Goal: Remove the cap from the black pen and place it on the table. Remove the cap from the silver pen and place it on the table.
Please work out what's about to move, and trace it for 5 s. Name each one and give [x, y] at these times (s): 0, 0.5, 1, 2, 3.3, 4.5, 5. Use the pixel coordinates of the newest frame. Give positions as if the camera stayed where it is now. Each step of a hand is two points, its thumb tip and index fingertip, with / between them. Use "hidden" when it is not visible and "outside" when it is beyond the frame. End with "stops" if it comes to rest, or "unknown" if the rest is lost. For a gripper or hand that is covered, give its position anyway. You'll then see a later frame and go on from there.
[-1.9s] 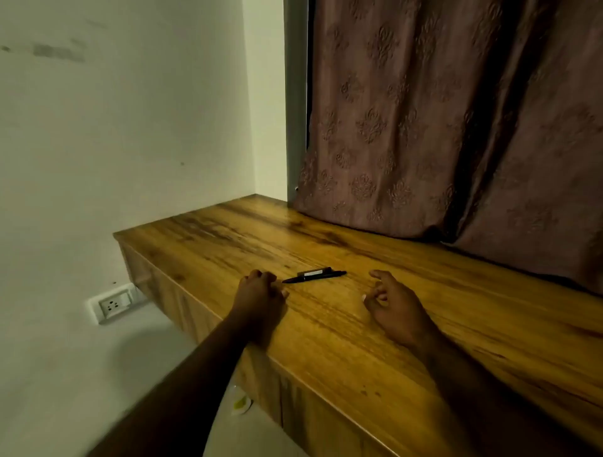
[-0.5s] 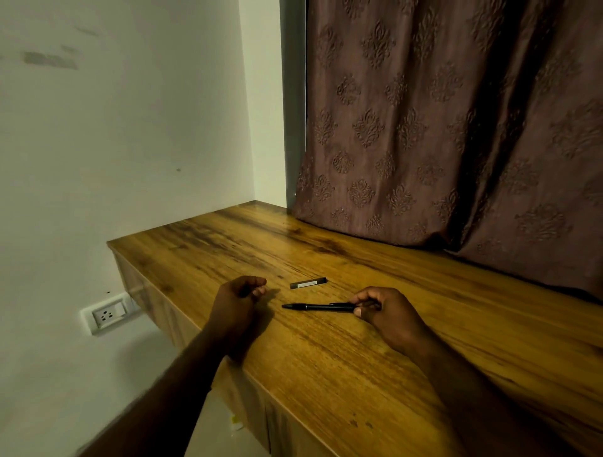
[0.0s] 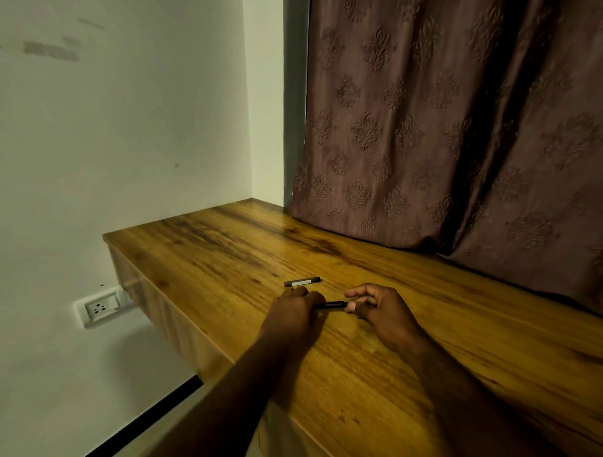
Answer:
left hand: [323, 307]/[323, 299] [320, 304]/[323, 306] [329, 302]/[323, 307] [322, 301]/[322, 303] [317, 301]/[317, 294] [331, 305]/[326, 309] [325, 308]/[322, 311]
right hand: [349, 305]/[343, 295] [347, 301]/[345, 303] [351, 302]/[347, 303] [384, 302]/[376, 297] [360, 302]/[359, 304] [354, 302]/[351, 305] [368, 298]/[365, 302]

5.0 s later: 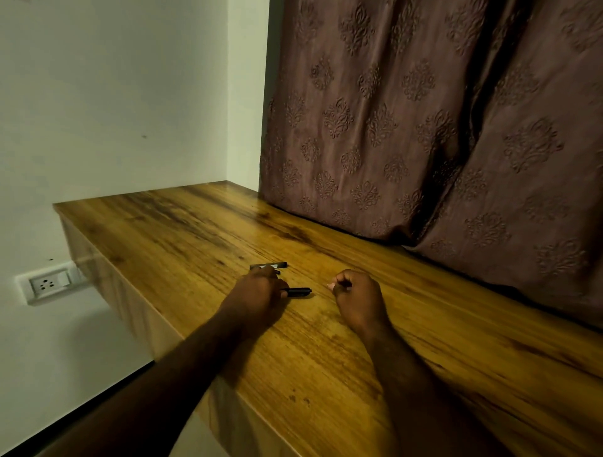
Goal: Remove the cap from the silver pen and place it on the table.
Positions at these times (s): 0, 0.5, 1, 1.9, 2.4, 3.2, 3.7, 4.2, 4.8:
slim silver pen-like case: [269, 266] [269, 266] [269, 266] [275, 272] [271, 264] [304, 310] [296, 298] [289, 304] [287, 308]
square black case cap: [284, 265] [284, 265] [284, 265] [289, 271] [284, 260] [322, 308] [315, 297] [307, 301] [321, 307]
left hand: [288, 291]/[285, 295] [284, 294]/[284, 290] [252, 261]/[248, 254] [263, 274]/[262, 278] [259, 266]/[259, 271] [287, 304]/[290, 310] [273, 302]/[284, 293] [290, 314]/[290, 312] [284, 308]/[295, 301]
right hand: [332, 284]/[328, 288] [333, 289]/[327, 288] [336, 284]/[328, 284] [333, 284]/[327, 285] [338, 283]/[330, 281] [321, 302]/[310, 302] [320, 299]/[316, 295] [311, 300]/[309, 300] [335, 295]/[332, 296]

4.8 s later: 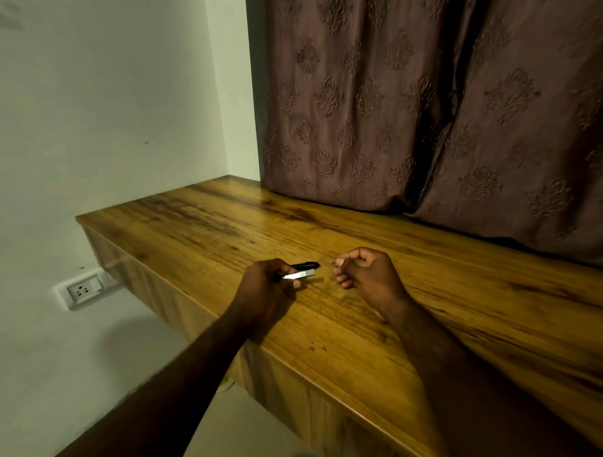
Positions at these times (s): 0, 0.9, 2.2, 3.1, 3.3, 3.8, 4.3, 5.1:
slim silver pen-like case: [298, 275] [297, 278] [308, 257] [302, 275] [302, 275] [301, 273] [298, 270] [290, 260]
square black case cap: [329, 273] [348, 279] stops
left hand: [295, 277]/[305, 271] [297, 284]/[297, 284] [305, 270]/[298, 231] [314, 281]/[319, 264] [315, 278]/[319, 262] [313, 277]/[315, 265] [313, 271]/[308, 275] [305, 263]/[296, 267]
right hand: [341, 261]/[338, 262] [360, 255]/[353, 259] [326, 265]/[321, 263] [318, 274]/[316, 273] [318, 266]/[315, 273] [328, 252]/[316, 267] [323, 268]/[319, 271] [361, 252]/[358, 256]

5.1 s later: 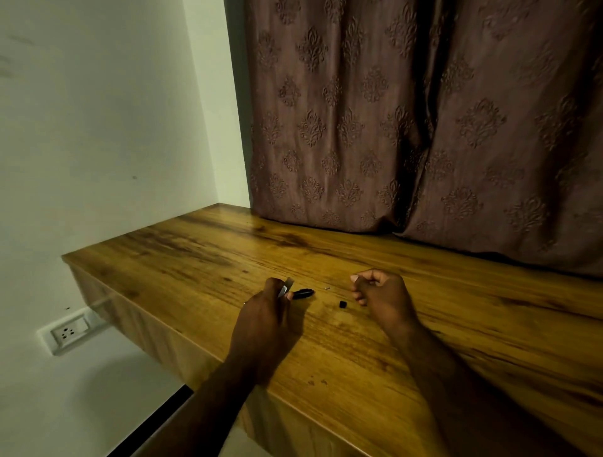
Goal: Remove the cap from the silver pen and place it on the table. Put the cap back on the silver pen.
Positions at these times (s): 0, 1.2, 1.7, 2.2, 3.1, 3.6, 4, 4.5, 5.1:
slim silver pen-like case: [284, 290] [292, 301] [289, 300] [290, 301] [295, 304] [296, 304] [298, 300] [287, 295] [249, 279]
square black case cap: [343, 304] hidden hidden [321, 288] [309, 299] [313, 297] [314, 290] [300, 284] [257, 268]
left hand: [299, 293]/[290, 297] [307, 298]/[302, 298] [307, 297]/[298, 302] [311, 298]/[300, 301] [308, 305]/[311, 286] [310, 303]/[307, 297] [304, 304]/[307, 295] [293, 293]/[290, 292] [245, 283]/[249, 286]
right hand: [354, 277]/[351, 281] [331, 286]/[340, 298] [334, 294]/[345, 298] [317, 290]/[319, 286] [311, 298]/[306, 295] [318, 296]/[312, 289] [321, 295]/[312, 292] [324, 289]/[316, 289] [315, 293]/[313, 300]

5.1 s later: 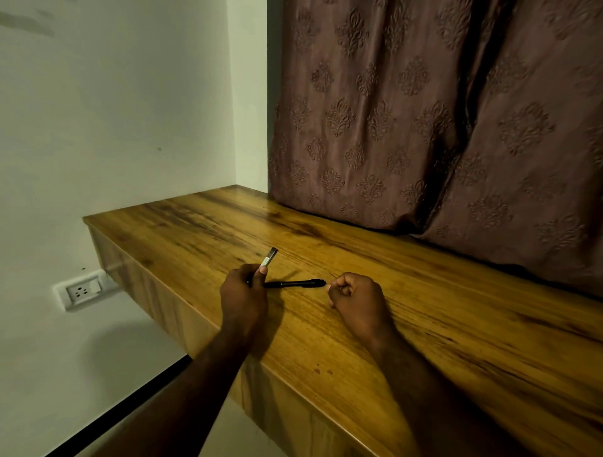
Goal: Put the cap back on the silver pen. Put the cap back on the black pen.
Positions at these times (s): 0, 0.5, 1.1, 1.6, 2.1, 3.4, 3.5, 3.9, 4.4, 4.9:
black pen: [291, 284] [291, 284] [291, 284] [291, 284] [296, 284] [296, 261] [297, 261] [299, 263] [296, 264] [297, 270]
left hand: [260, 265]/[263, 268] [257, 264]/[257, 269] [264, 263]/[264, 263] [231, 248]/[232, 266] [306, 291]/[298, 276] [298, 263]/[294, 250] [305, 263]/[297, 249] [307, 265]/[296, 270] [303, 265]/[296, 271] [308, 274]/[297, 276]
right hand: [328, 284]/[326, 291] [325, 288]/[324, 295] [321, 288]/[321, 295] [360, 256]/[352, 280] [357, 269]/[358, 277] [338, 271]/[336, 273] [331, 271]/[329, 273] [324, 274]/[321, 275] [312, 277]/[313, 276] [346, 269]/[345, 267]

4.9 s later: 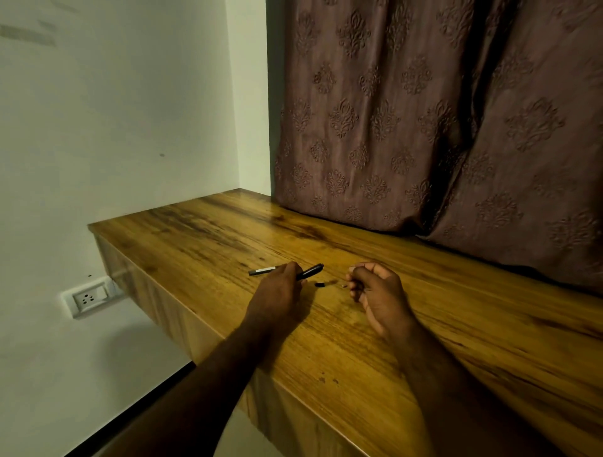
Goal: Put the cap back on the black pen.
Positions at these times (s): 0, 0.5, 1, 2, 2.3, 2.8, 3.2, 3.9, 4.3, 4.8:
left hand: [312, 279]/[301, 281] [317, 285]/[311, 280] stops
right hand: [351, 272]/[349, 270] [345, 270]/[342, 269] [341, 271]/[339, 270] [343, 272]/[341, 271] [339, 274]/[337, 273] [337, 274]/[333, 274] [338, 272]/[336, 271] [333, 276]/[331, 275] [335, 278]/[328, 277] [330, 290]/[324, 294]

